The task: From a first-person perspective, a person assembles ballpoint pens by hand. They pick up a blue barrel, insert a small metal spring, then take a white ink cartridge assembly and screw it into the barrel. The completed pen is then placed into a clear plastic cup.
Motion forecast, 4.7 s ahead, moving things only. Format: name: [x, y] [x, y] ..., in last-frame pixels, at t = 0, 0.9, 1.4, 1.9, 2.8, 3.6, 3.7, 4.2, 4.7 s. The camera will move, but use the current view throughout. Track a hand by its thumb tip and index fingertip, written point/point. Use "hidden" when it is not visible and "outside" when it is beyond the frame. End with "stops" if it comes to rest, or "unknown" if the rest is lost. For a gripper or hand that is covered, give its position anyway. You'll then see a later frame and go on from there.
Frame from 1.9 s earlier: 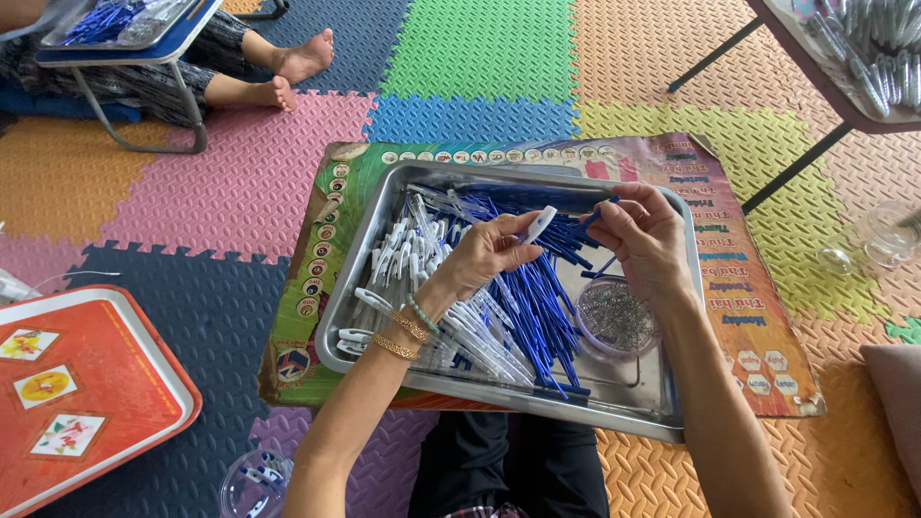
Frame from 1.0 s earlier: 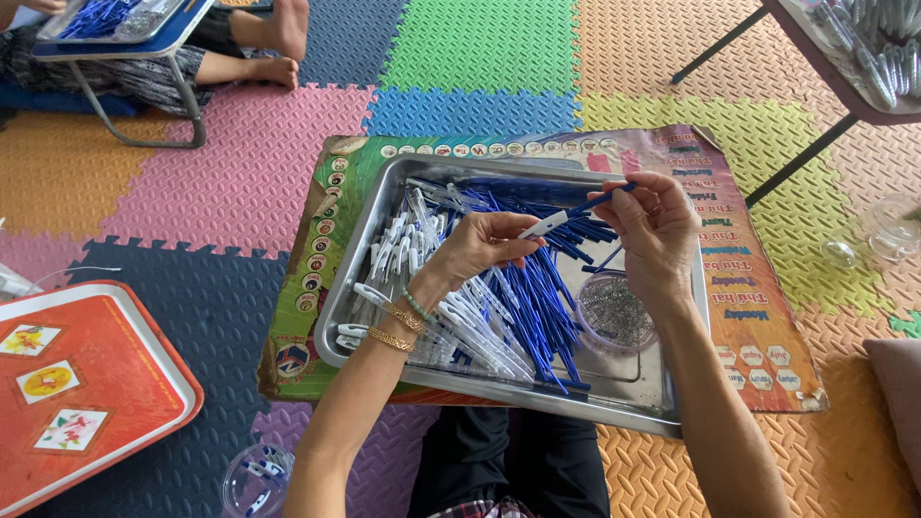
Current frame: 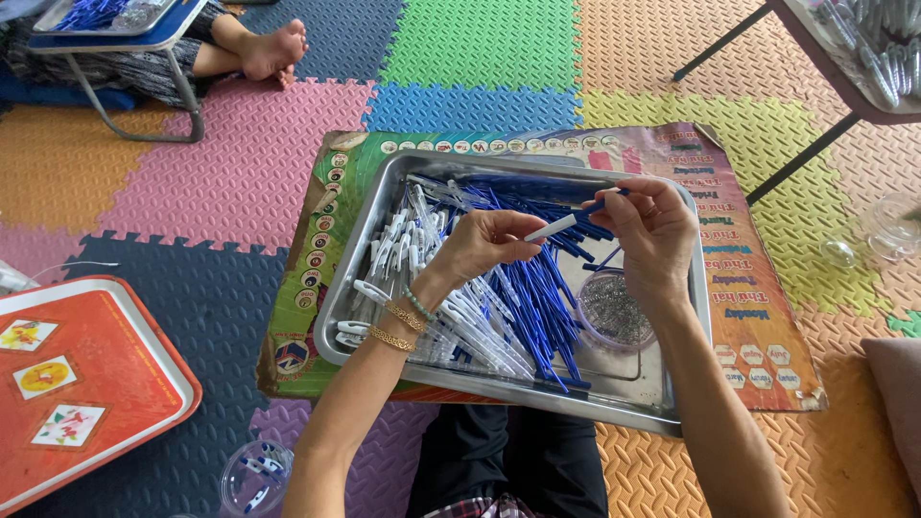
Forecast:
blue ink refill: [591, 209] [571, 204] [556, 207] [550, 206] [554, 205] [559, 205] [563, 208] [573, 207] [573, 212]
left hand: [541, 254]/[547, 223] [541, 253]/[547, 220] [527, 238]/[534, 221] [526, 239]/[531, 222] [526, 236]/[532, 220] [530, 233]/[534, 221] [533, 237]/[537, 226] [535, 249]/[540, 232] [539, 245]/[541, 230]
right hand: [611, 197]/[618, 181] [588, 187]/[590, 172] [574, 191]/[561, 180] [568, 186]/[558, 174] [568, 187]/[571, 171] [570, 195]/[573, 180] [578, 191]/[575, 181] [586, 185]/[591, 177] [585, 195]/[595, 191]

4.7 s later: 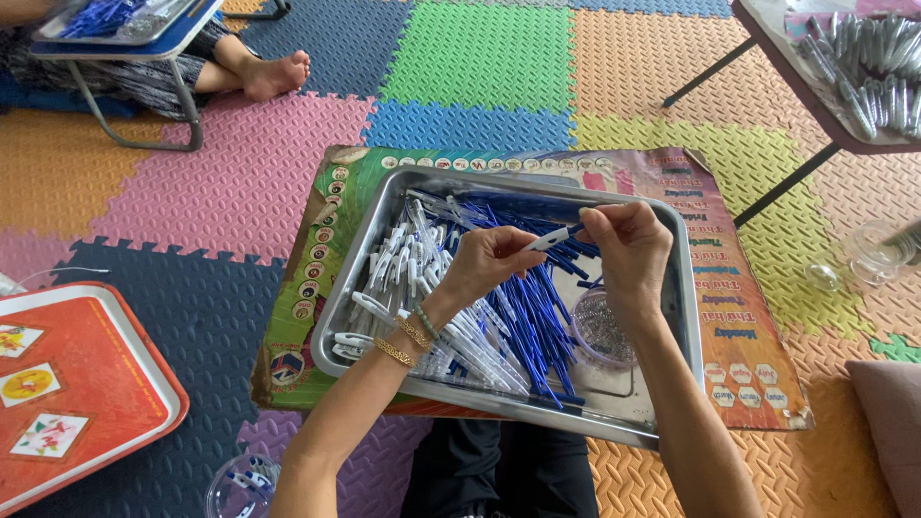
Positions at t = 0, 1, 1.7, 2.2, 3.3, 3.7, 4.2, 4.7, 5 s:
white and clear pen barrel: [540, 243] [538, 244] [540, 248] [546, 245] [544, 247] [541, 251] [391, 196] [140, 443] [197, 475]
left hand: [541, 260]/[543, 245] [540, 259]/[540, 247] [543, 258]/[541, 245] [539, 251]/[545, 245] [536, 242]/[539, 248] [534, 244]/[537, 251] [389, 204]/[392, 195] [137, 430]/[132, 442] [208, 458]/[199, 463]
right hand: [586, 212]/[596, 209] [589, 210]/[605, 201] [583, 220]/[596, 215] [570, 224]/[583, 215] [569, 228]/[582, 210] [570, 233]/[567, 224] [596, 221]/[589, 207] [554, 294]/[553, 271] [558, 290]/[557, 271]

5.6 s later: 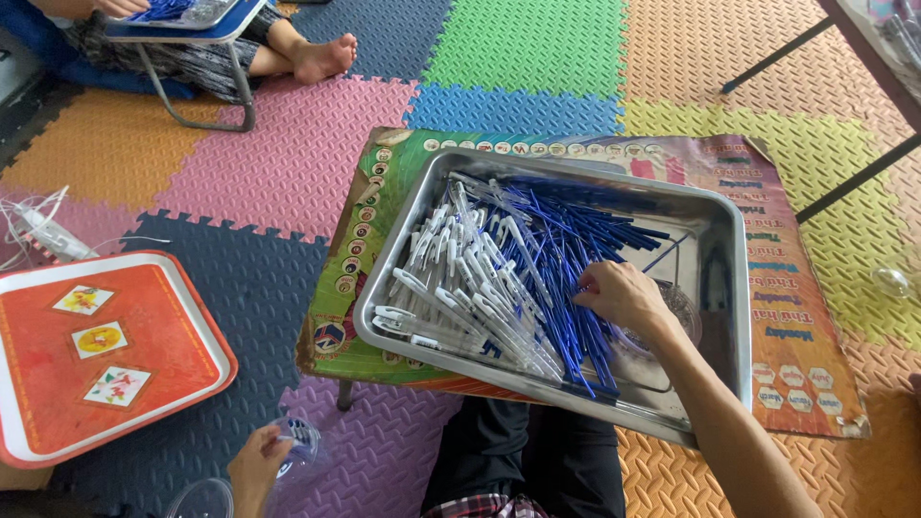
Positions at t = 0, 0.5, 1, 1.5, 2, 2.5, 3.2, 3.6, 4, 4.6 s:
white and clear pen barrel: hidden hidden hidden hidden hidden hidden hidden [547, 212] [552, 213] [573, 217]
blue ink refill: hidden hidden [598, 266] [606, 276] [571, 217] [589, 227] [653, 214] [677, 218] [687, 215] [682, 226]
left hand: [295, 436]/[283, 425] [486, 283]/[494, 275] [584, 272]/[584, 272] [589, 290]/[594, 263] [591, 229]/[587, 223] [607, 254]/[606, 243] [543, 263]/[541, 265] [533, 196]/[522, 189] [540, 208]/[518, 198] [544, 207]/[520, 209]
right hand: [575, 300]/[580, 289] [579, 302]/[580, 289] [603, 273]/[602, 257] [611, 306]/[616, 297] [622, 278]/[617, 275] [602, 277]/[596, 261] [615, 255]/[617, 241] [620, 235]/[632, 222] [625, 225]/[633, 211] [627, 211]/[633, 200]

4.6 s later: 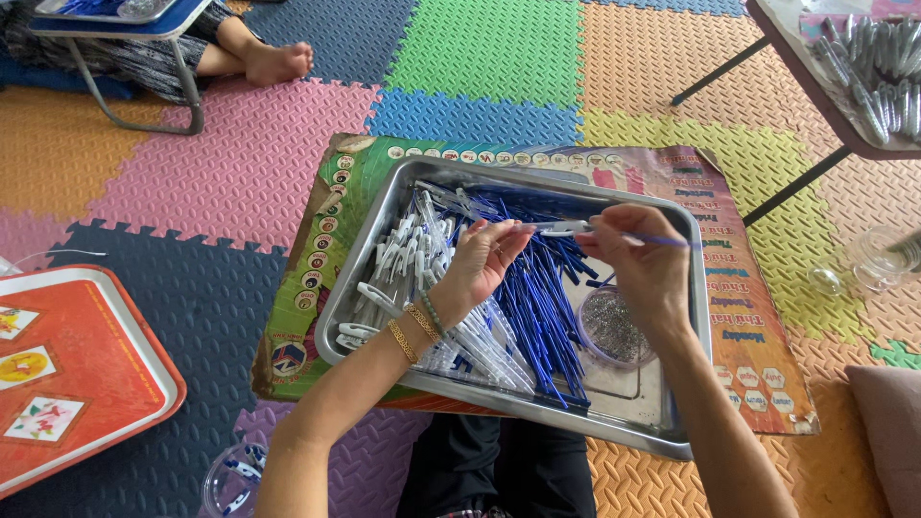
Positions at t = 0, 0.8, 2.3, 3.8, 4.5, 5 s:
white and clear pen barrel: [541, 229] [555, 273] [538, 238] [545, 251] stops
blue ink refill: [648, 239] [639, 215] [605, 233] [600, 233] [590, 229] [590, 223]
left hand: [512, 219]/[488, 220] [552, 275]/[568, 264] [530, 244]/[540, 232] [535, 249]/[546, 250] stops
right hand: [595, 225]/[600, 213] [600, 219]/[606, 190] [637, 242]/[625, 240] [621, 220]/[616, 220] [608, 209]/[615, 212] [608, 202]/[612, 199]

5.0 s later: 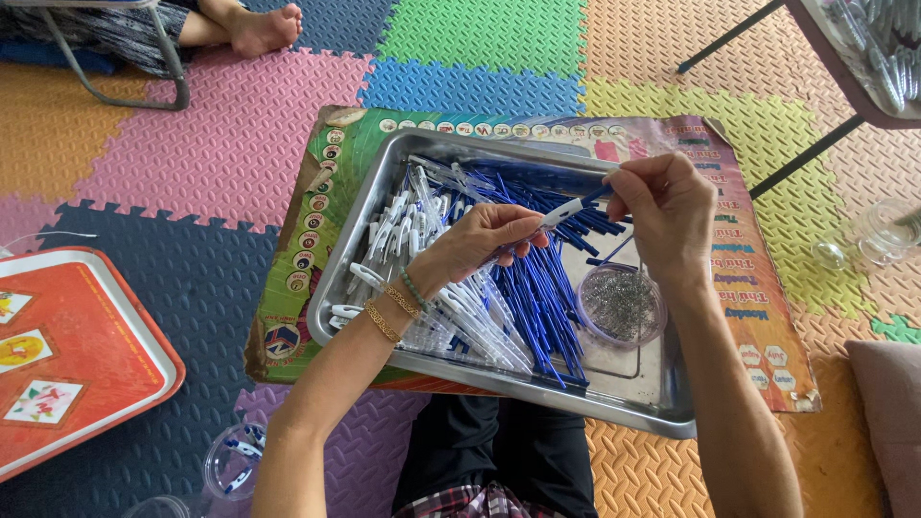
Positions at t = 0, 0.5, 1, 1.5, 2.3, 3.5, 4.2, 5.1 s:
white and clear pen barrel: [547, 222] [550, 208] [554, 198] [592, 195] [579, 210] [563, 198] [558, 203] [555, 179]
blue ink refill: [594, 196] [586, 178] hidden hidden hidden hidden hidden hidden
left hand: [535, 224]/[549, 221] [535, 214]/[552, 206] [543, 206]/[557, 200] [579, 198]/[591, 198] [567, 216]/[576, 209] [561, 199]/[574, 184] [558, 202]/[576, 186] [551, 191]/[563, 175]
right hand: [614, 172]/[618, 169] [598, 158]/[607, 156] [583, 169]/[588, 177] [633, 150]/[627, 161] [602, 183]/[621, 175] [596, 186]/[602, 164] [602, 183]/[611, 162] [619, 173]/[647, 139]

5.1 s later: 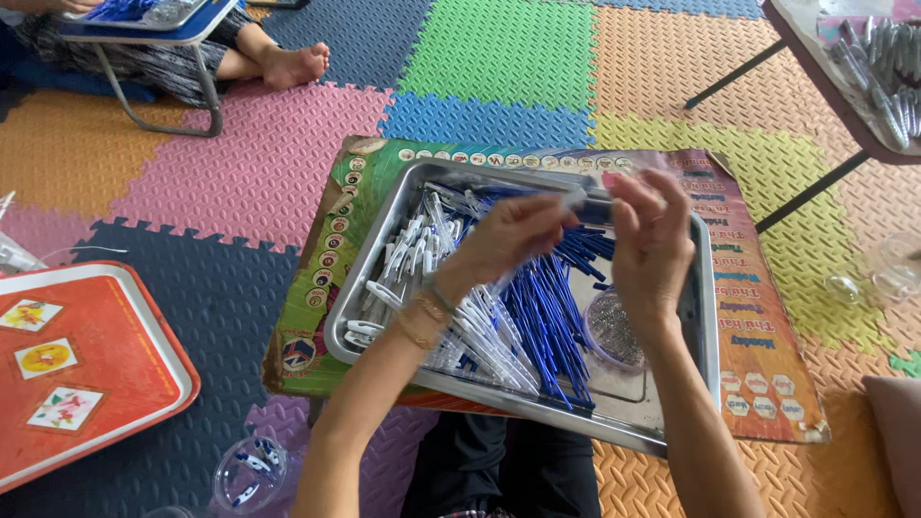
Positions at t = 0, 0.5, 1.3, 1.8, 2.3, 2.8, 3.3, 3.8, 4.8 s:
white and clear pen barrel: [561, 206] [95, 322] [449, 302] [471, 294] [523, 276] [562, 261] [459, 224] [156, 415] hidden
left hand: [557, 217]/[569, 202] [81, 307]/[38, 282] [454, 292]/[465, 274] [480, 291]/[491, 271] [519, 271]/[536, 258] [565, 244]/[583, 235] [465, 240]/[475, 200] [153, 393]/[102, 371] [384, 297]/[383, 267]
right hand: [620, 201]/[646, 171] [584, 252]/[582, 246] [488, 281]/[474, 254] [512, 259]/[507, 237] [550, 243]/[565, 211] [597, 226]/[611, 217] [660, 232]/[661, 225] [602, 266]/[602, 262] [574, 250]/[573, 239]

